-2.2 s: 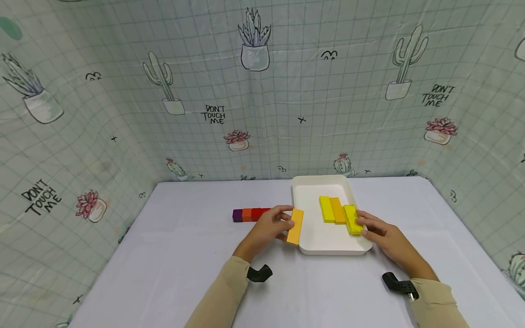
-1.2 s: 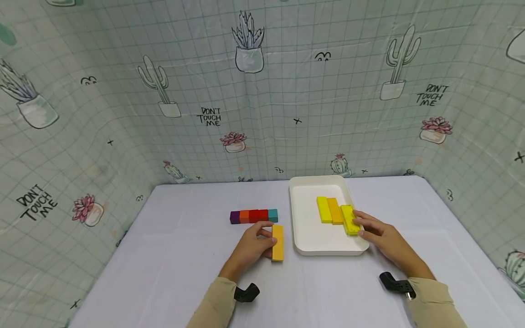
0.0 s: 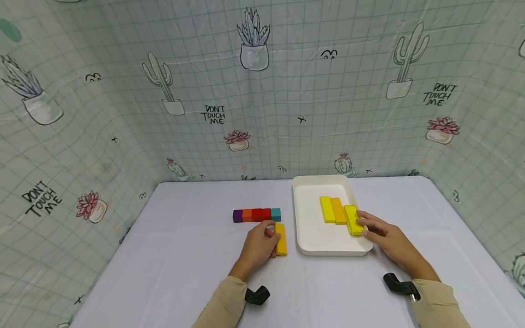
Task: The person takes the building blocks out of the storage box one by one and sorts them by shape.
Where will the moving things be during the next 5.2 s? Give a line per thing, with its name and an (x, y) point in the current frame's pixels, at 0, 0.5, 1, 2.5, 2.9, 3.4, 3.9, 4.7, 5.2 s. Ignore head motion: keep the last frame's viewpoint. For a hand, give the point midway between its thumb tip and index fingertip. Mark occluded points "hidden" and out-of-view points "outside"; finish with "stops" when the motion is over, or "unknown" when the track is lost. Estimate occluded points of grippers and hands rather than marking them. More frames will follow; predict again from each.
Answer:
left hand: (281, 227) (281, 230) (281, 231) (314, 211) (332, 210) (341, 212) (347, 214) (350, 213) (352, 216)

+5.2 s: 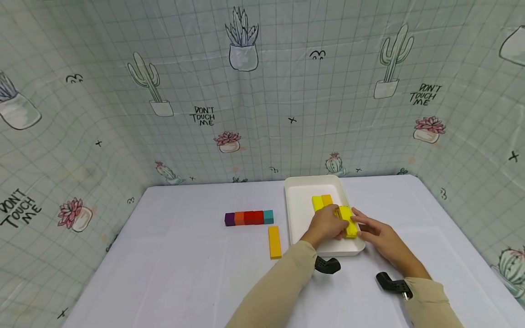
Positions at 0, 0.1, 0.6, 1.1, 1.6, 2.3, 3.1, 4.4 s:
yellow rectangular block: (348, 220) (348, 219) (347, 219) (342, 215) (336, 212) (326, 210) (311, 213) (270, 222)
left hand: (343, 215) (344, 215) (344, 213) (339, 207) (333, 204) (322, 202) (308, 205) (267, 214)

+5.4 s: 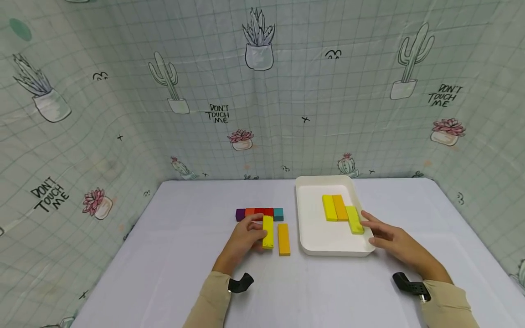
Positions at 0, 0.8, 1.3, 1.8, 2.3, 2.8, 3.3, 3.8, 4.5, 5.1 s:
yellow rectangular block: (268, 231) (274, 237) (275, 238) (278, 239) (279, 241) (274, 235) stops
left hand: (267, 222) (273, 228) (272, 228) (273, 228) (273, 229) (282, 219) (311, 202) (326, 207) stops

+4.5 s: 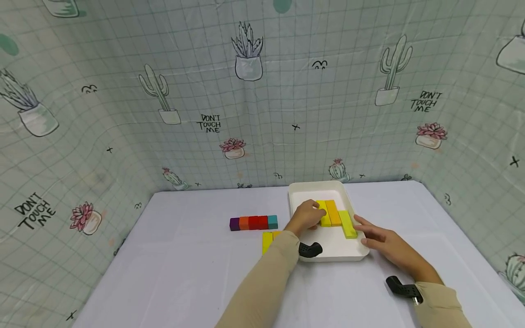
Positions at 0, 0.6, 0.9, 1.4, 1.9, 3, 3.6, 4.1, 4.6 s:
yellow rectangular block: (324, 213) (324, 212) (323, 213) (323, 211) (324, 212) (321, 212) (320, 207) (316, 210) (302, 218)
left hand: (323, 209) (320, 208) (321, 209) (322, 209) (323, 209) (320, 205) (319, 201) (315, 202) (300, 208)

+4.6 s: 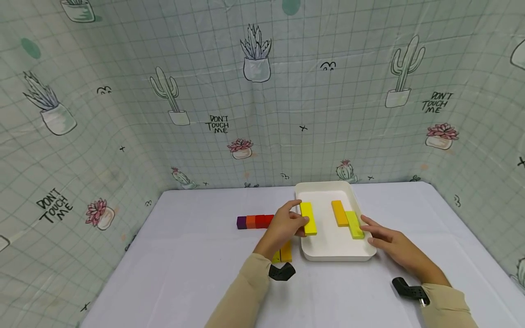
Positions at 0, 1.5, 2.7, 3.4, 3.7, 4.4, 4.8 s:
yellow rectangular block: (308, 219) (258, 239) (265, 239) (267, 242) stops
left hand: (307, 208) (259, 228) (263, 232) (265, 233) (265, 234) (264, 234) (267, 227)

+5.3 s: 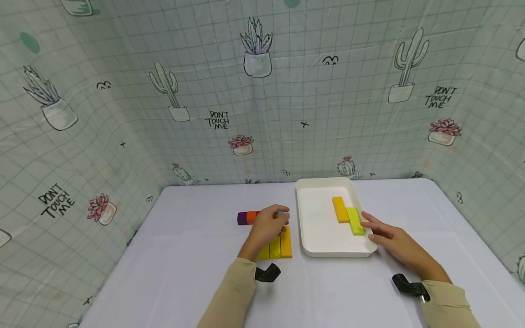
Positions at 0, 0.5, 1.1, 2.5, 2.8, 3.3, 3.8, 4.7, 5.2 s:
orange rectangular block: (340, 210) (340, 210) (340, 210) (341, 211) (341, 211) (341, 212) (341, 211) (331, 208) (332, 204)
left hand: (291, 211) (312, 203) (329, 200) (337, 204) (337, 203) (339, 207) (339, 207) (331, 202) (330, 198)

